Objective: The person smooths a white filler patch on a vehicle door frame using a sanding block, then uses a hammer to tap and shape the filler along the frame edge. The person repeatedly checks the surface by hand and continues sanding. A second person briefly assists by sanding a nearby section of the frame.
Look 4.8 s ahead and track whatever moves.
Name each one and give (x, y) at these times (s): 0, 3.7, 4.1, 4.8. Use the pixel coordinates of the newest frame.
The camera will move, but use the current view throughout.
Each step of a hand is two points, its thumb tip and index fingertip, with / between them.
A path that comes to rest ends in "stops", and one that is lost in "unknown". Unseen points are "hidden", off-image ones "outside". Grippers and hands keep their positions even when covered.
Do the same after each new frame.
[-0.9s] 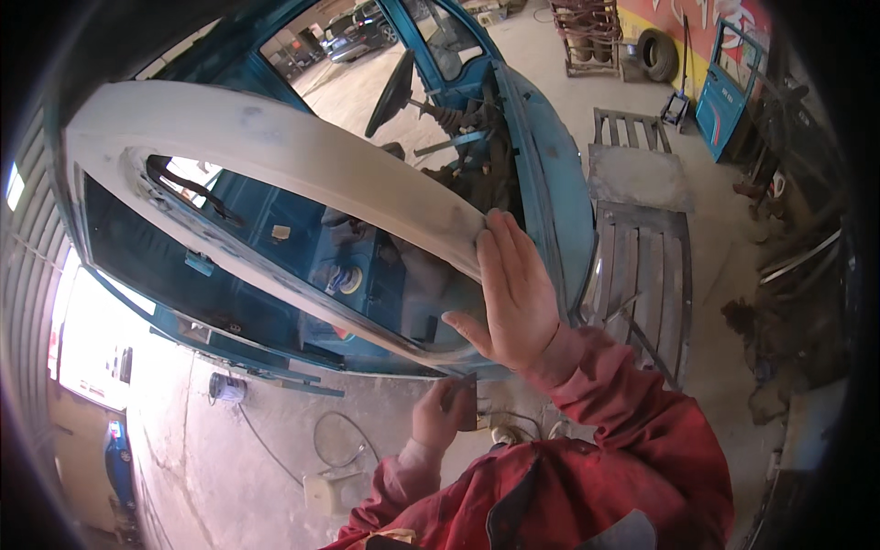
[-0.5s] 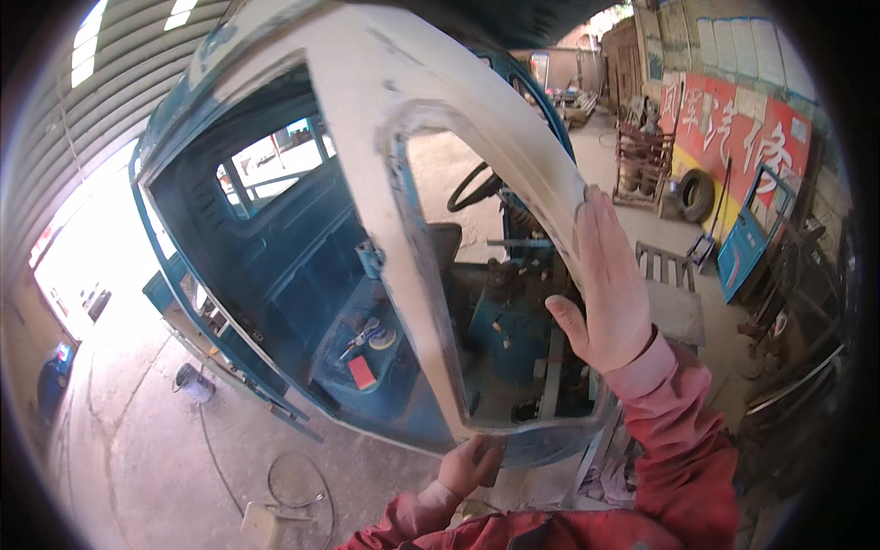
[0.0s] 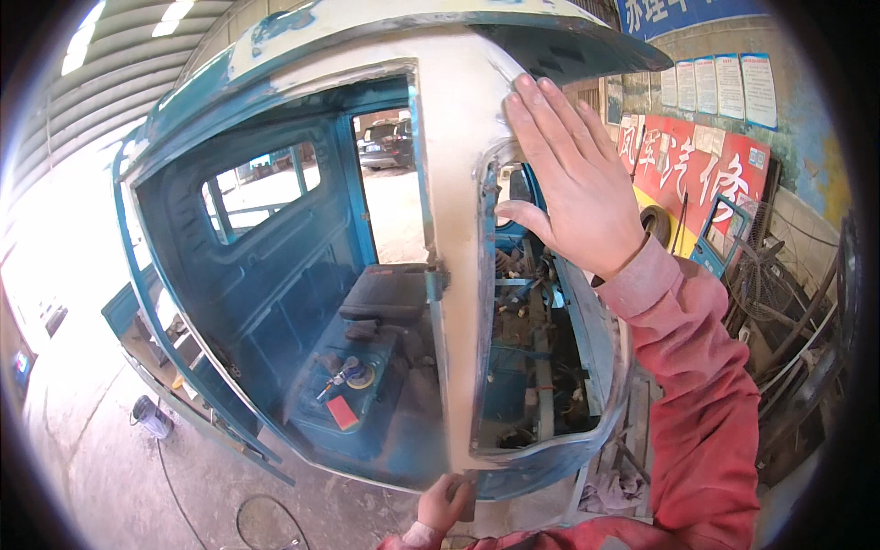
grey sandpaper pad: (465, 498) hidden hidden (485, 322)
left hand: (468, 486)/(460, 477) (479, 389)/(470, 374) (482, 386)/(471, 369) (473, 338)/(473, 268)
right hand: (507, 204)/(514, 99) (508, 392)/(495, 355) (506, 382)/(498, 340) (599, 325)/(617, 284)

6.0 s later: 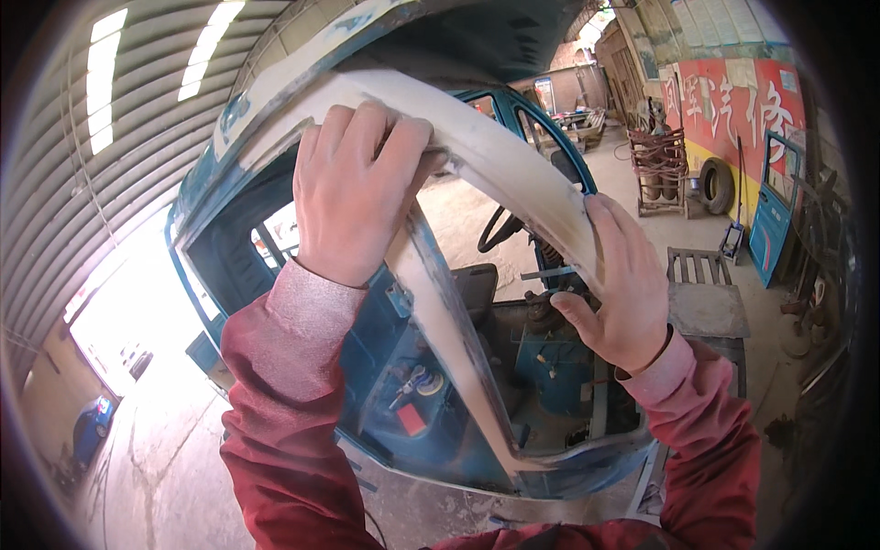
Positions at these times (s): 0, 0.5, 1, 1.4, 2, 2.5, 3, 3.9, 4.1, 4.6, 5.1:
grey sandpaper pad: (432, 148) (403, 154) (377, 200) (377, 192) (390, 215) (384, 233) (378, 234) (396, 263) (373, 229) (393, 262) (414, 286)
left hand: (423, 162)/(413, 143) (415, 156)/(383, 148) (397, 197)/(366, 203) (398, 184)/(368, 195) (405, 201)/(379, 221) (396, 212)/(376, 242) (391, 207)/(370, 237) (408, 239)/(388, 267) (386, 218)/(365, 242) (408, 253)/(391, 269) (419, 261)/(403, 282)
right hand: (554, 294)/(596, 198) (558, 292)/(601, 196) (557, 289)/(597, 198) (557, 288)/(597, 197) (558, 284)/(600, 195) (552, 305)/(590, 204) (559, 306)/(584, 204) (553, 309)/(585, 201) (555, 312)/(585, 203) (564, 302)/(587, 199) (561, 310)/(592, 198)

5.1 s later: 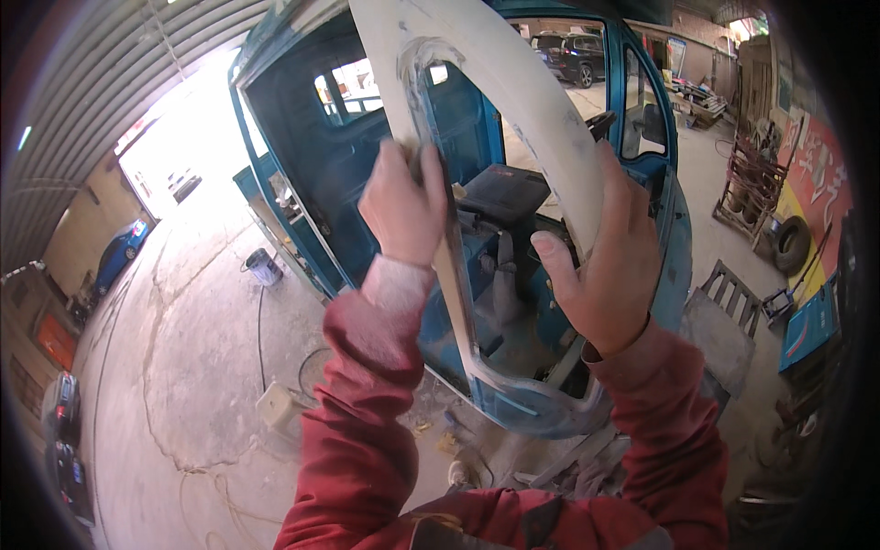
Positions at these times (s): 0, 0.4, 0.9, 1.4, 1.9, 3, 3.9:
grey sandpaper pad: (418, 162) (415, 158) (421, 162) (395, 110) (390, 111) (424, 162) (411, 144)
left hand: (429, 141)/(409, 155) (426, 138)/(408, 151) (430, 142)/(414, 155) (413, 99)/(391, 114) (404, 108)/(387, 123) (432, 144)/(416, 156) (423, 134)/(408, 143)
right hand: (535, 237)/(608, 145) (547, 238)/(601, 146) (545, 239)/(601, 148) (520, 242)/(595, 147) (556, 352)/(616, 298) (574, 339)/(627, 301) (583, 337)/(635, 303)

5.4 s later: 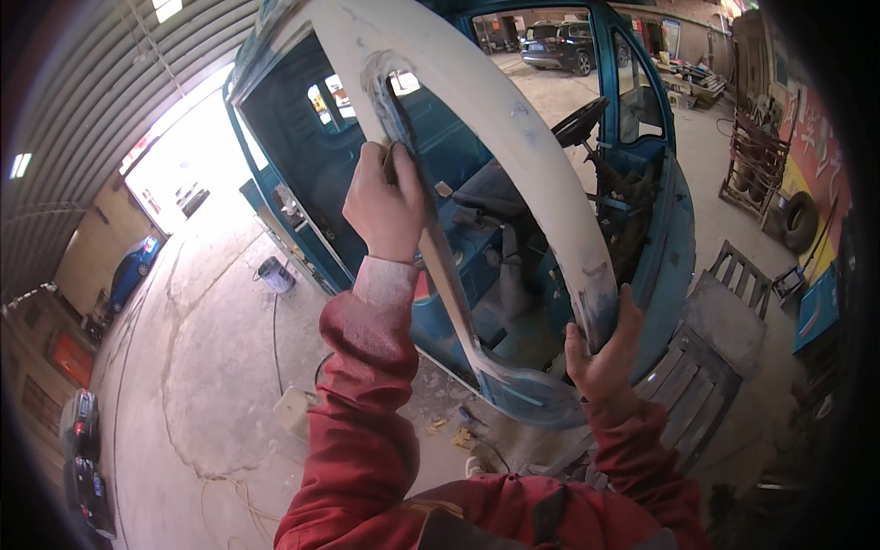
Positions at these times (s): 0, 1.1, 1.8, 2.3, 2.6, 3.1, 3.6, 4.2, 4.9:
grey sandpaper pad: (390, 162) (376, 119) (389, 149) (375, 115) (384, 143) (369, 117) (374, 127) (434, 406) (450, 406)
left hand: (398, 144)/(389, 155) (386, 113)/(375, 126) (398, 133)/(386, 145) (387, 113)/(373, 124) (396, 130)/(384, 139) (387, 118)/(376, 127) (388, 128)/(378, 139) (432, 379)/(424, 386) (459, 402)/(449, 405)
right hand: (575, 328)/(622, 286) (574, 329)/(626, 287) (575, 329)/(628, 290) (576, 328)/(630, 288) (575, 326)/(628, 287) (576, 328)/(630, 287) (577, 331)/(630, 290) (588, 350)/(647, 312) (594, 337)/(650, 309)

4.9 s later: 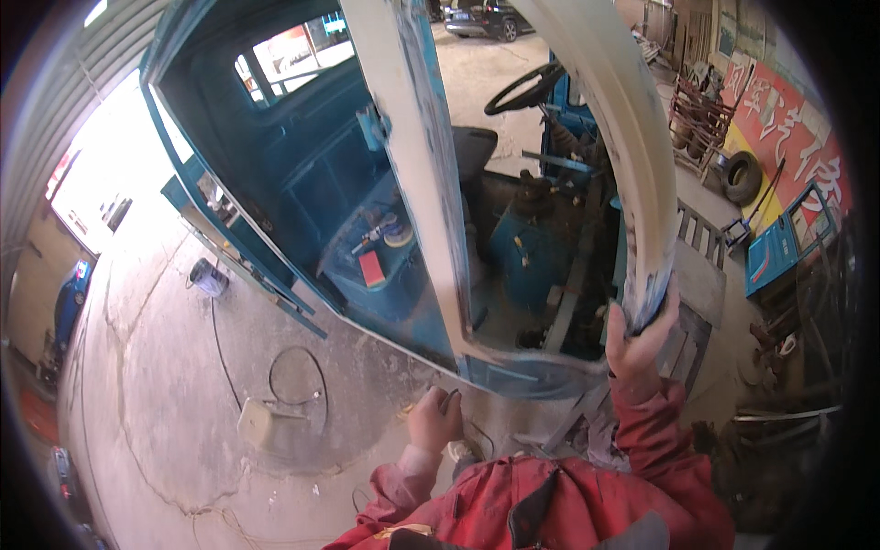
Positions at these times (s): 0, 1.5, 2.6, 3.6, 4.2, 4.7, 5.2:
grey sandpaper pad: (448, 401) (463, 409) (640, 428) hidden hidden hidden hidden
body hammer with wooden handle: hidden hidden (634, 395) (627, 399) (664, 359) (753, 344) (748, 310)
left hand: (458, 395)/(446, 400) (444, 389)/(451, 398) (518, 449)/(516, 434) (544, 457)/(539, 438) (631, 285)/(646, 203) (628, 288)/(651, 216) (648, 220)/(561, 139)
right hand: (613, 309)/(668, 276) (454, 421)/(471, 394) (629, 435)/(646, 427) (620, 428)/(628, 415) (660, 395)/(670, 383) (737, 386)/(710, 374) (728, 365)/(699, 353)

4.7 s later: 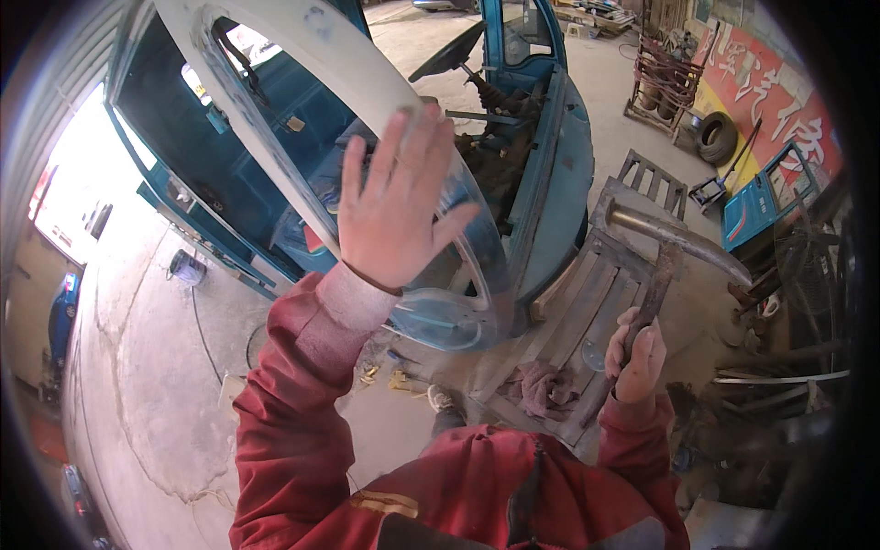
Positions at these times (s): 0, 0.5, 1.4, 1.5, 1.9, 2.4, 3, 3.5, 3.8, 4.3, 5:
body hammer with wooden handle: (663, 272) (605, 213) (537, 217) (527, 215) (626, 266) (534, 214) (622, 245) (641, 283) (630, 267) (525, 230) (555, 253)
left hand: (460, 208)/(447, 128) (439, 132)/(327, 88) (359, 155)/(427, 129) (357, 155)/(423, 128) (352, 149)/(441, 131) (357, 145)/(436, 130) (362, 144)/(439, 132) (362, 147)/(448, 134) (361, 147)/(443, 130) (357, 150)/(433, 133) (365, 150)/(436, 132)
right hand: (654, 327)/(622, 313) (596, 287)/(568, 277) (527, 271)/(527, 273) (529, 272)/(527, 272) (557, 309)/(554, 283) (528, 287)/(553, 272) (571, 296)/(564, 283) (568, 307)/(564, 269) (546, 292)/(552, 267) (541, 275)/(536, 236) (525, 293)/(535, 273)

